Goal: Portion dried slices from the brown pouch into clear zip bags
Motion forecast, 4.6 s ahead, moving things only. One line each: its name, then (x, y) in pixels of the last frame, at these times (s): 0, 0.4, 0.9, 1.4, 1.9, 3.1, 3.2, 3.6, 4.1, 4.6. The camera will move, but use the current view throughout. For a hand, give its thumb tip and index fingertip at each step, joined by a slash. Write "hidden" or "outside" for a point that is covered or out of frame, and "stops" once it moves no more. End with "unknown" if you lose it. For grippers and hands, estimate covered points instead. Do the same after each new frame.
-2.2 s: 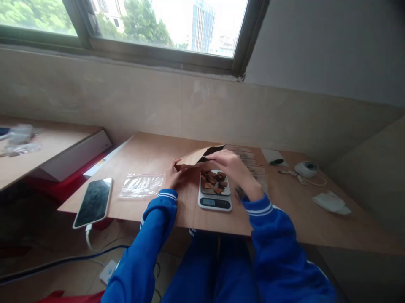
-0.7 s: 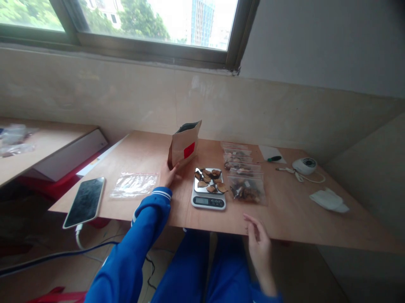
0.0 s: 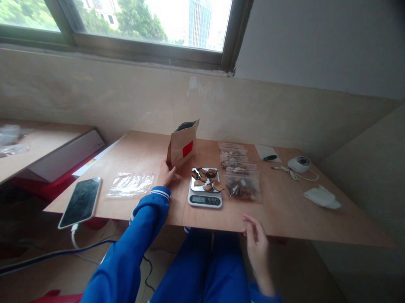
clear zip bag: (132, 185) (132, 185) (132, 185) (132, 185) (132, 185) (132, 185) (132, 185) (137, 187) (203, 214) (201, 223)
tan dried slice: hidden hidden (216, 183) (219, 184) (233, 212) stops
left hand: (176, 165)/(170, 161) (173, 164)/(167, 161) (174, 164)/(168, 161) (174, 164)/(169, 162) (174, 164)/(168, 161) (168, 171)/(168, 165) (156, 177)/(158, 171) (150, 187)/(150, 187) (194, 242)/(208, 236) (198, 235)/(198, 223)
right hand: (248, 223)/(243, 217) (218, 198)/(215, 192) (209, 188)/(209, 185) (227, 188)/(226, 187) (238, 215)/(238, 215) (250, 219)/(250, 214) (253, 219)/(253, 215) (247, 222)/(243, 216) (220, 218)/(215, 216) (201, 227)/(204, 235)

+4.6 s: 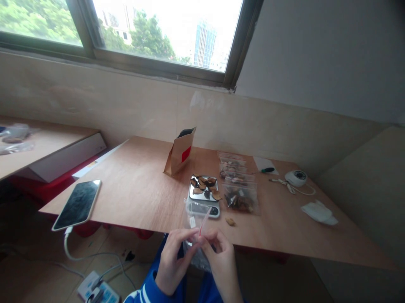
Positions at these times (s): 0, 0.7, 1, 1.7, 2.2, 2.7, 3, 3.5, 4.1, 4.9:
clear zip bag: (199, 231) (177, 186) (173, 189) (184, 198) (192, 193) (182, 190) (176, 186) (180, 187) (178, 188) (186, 184)
handful of brown dried slices: (205, 189) (205, 189) (202, 185) (202, 182) (193, 182) (181, 185) (178, 186) (178, 187) (178, 189) (186, 187)
small bunch of brown dried slices: hidden hidden hidden hidden hidden hidden (198, 183) (200, 180) (209, 172) (186, 179)
left hand: (195, 244)/(196, 231) (168, 194)/(164, 184) (167, 195)/(163, 185) (173, 197)/(171, 188) (183, 190)/(182, 180) (171, 190)/(168, 184) (164, 188)/(160, 183) (167, 188)/(164, 182) (165, 190)/(162, 184) (176, 182)/(172, 176)
right hand: (199, 235)/(201, 245) (200, 198)/(206, 176) (203, 191)/(202, 179) (208, 181)/(205, 180) (189, 176)/(189, 177) (185, 168)/(179, 181) (204, 165)/(198, 169) (193, 187)/(192, 178) (206, 167)/(203, 173) (187, 176)/(182, 166)

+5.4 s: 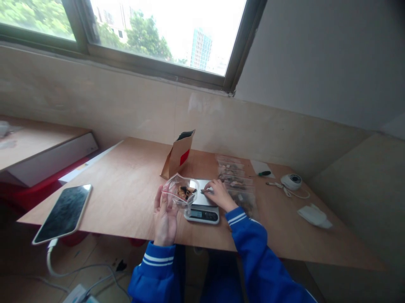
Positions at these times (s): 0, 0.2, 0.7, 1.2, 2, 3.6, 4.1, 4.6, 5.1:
clear zip bag: (182, 191) (183, 194) (192, 211) (215, 230) (201, 231) (201, 229) (200, 230) (199, 235) (203, 233)
handful of brown dried slices: (184, 194) (185, 197) (192, 214) (214, 238) (199, 238) (199, 237) (198, 239) (197, 242) (201, 240)
small dark dried slice: (204, 191) (202, 175) hidden hidden hidden hidden hidden hidden hidden
left hand: (165, 193)/(161, 186) (167, 195)/(163, 188) (178, 199)/(181, 188) (200, 222)/(202, 218) (180, 215)/(185, 213) unknown
right hand: (206, 192)/(205, 192) (203, 177)/(203, 175) (202, 198)/(198, 186) (237, 217)/(234, 221) (230, 221)/(218, 222) (233, 222)/(225, 218) (225, 223)/(220, 216) (227, 224)/(222, 221) (228, 223)/(224, 216)

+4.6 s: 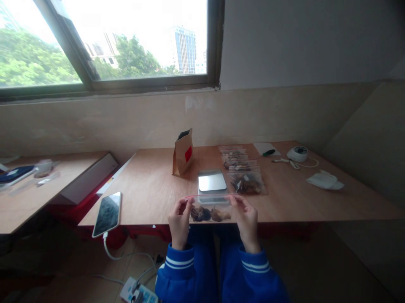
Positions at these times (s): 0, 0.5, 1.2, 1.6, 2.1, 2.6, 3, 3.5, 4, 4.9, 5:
left hand: (193, 200)/(192, 201) (198, 200)/(198, 197) (198, 200)/(198, 201) (197, 203)/(196, 203) (201, 203)/(202, 202) (200, 203)/(200, 203) (198, 203)/(197, 203) (203, 205)/(203, 204) (204, 206)/(203, 206) (208, 207)/(208, 207) (207, 207)/(208, 208)
right hand: (231, 197)/(229, 197) (231, 195)/(229, 192) (227, 199)/(224, 199) (227, 201)/(225, 202) (229, 201)/(226, 196) (227, 202)/(226, 201) (226, 202)/(225, 202) (220, 203)/(218, 201) (222, 203)/(221, 204) (217, 207)/(215, 209) (217, 207)/(214, 208)

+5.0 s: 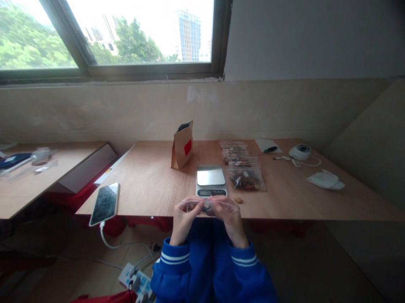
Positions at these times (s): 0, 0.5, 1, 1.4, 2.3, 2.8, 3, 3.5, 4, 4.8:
brown paper pouch with red label: (183, 145) (183, 145) (183, 145) (183, 145) (183, 145) (183, 142) (180, 147) (188, 162) (179, 153) (181, 144)
clear zip bag: (208, 207) (205, 207) (206, 207) (211, 206) (252, 187) (253, 179) (253, 179) (253, 179) (253, 179) (250, 184)
tan dried slice: (239, 200) (239, 200) (239, 200) (239, 200) (239, 200) (237, 194) (234, 193) (191, 139) hidden hidden
handful of brown dried slices: (208, 210) (206, 211) (207, 211) (209, 213) (247, 191) (252, 188) (252, 188) hidden hidden (247, 190)
left hand: (204, 201)/(205, 202) (206, 204)/(205, 200) (205, 201)/(203, 206) (203, 197)/(206, 198) (177, 176)/(173, 172) (183, 160)/(175, 151) (177, 164)/(172, 156) (178, 177)/(176, 167) (176, 172)/(173, 165) (176, 164)/(167, 159)
right hand: (214, 202)/(211, 203) (210, 204)/(207, 202) (209, 200)/(207, 201) (217, 196)/(213, 196) (252, 185)/(259, 178) (236, 201)/(230, 200) (236, 197)/(230, 197) (200, 145)/(193, 144) (238, 172)/(231, 169) (254, 182)/(248, 178)

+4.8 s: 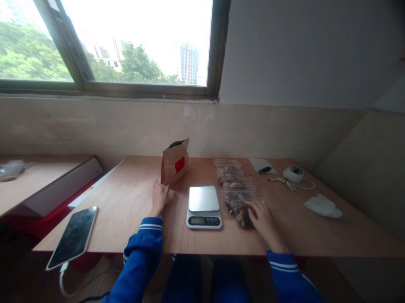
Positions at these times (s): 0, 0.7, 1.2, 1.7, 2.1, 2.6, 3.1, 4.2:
clear zip bag: (247, 213) (249, 213) (268, 231) (265, 249) (268, 252) (189, 229) (168, 233) (161, 238)
handful of brown dried slices: (244, 217) (247, 219) (264, 234) (259, 250) (260, 251) (189, 217) (170, 226) hidden
left hand: (168, 184)/(159, 178) (165, 177)/(166, 174) (165, 191)/(167, 187) (231, 254)/(240, 260) (221, 249)/(229, 256) (198, 231)/(198, 238) (180, 228)/(185, 231) (171, 232)/(178, 230)
right hand: (251, 209)/(244, 203) (250, 202)/(248, 200) (272, 214)/(270, 215) (273, 234)/(269, 237) (273, 235)/(271, 239) (200, 236)/(193, 232) (183, 230)/(182, 236) (174, 238)/(175, 234)

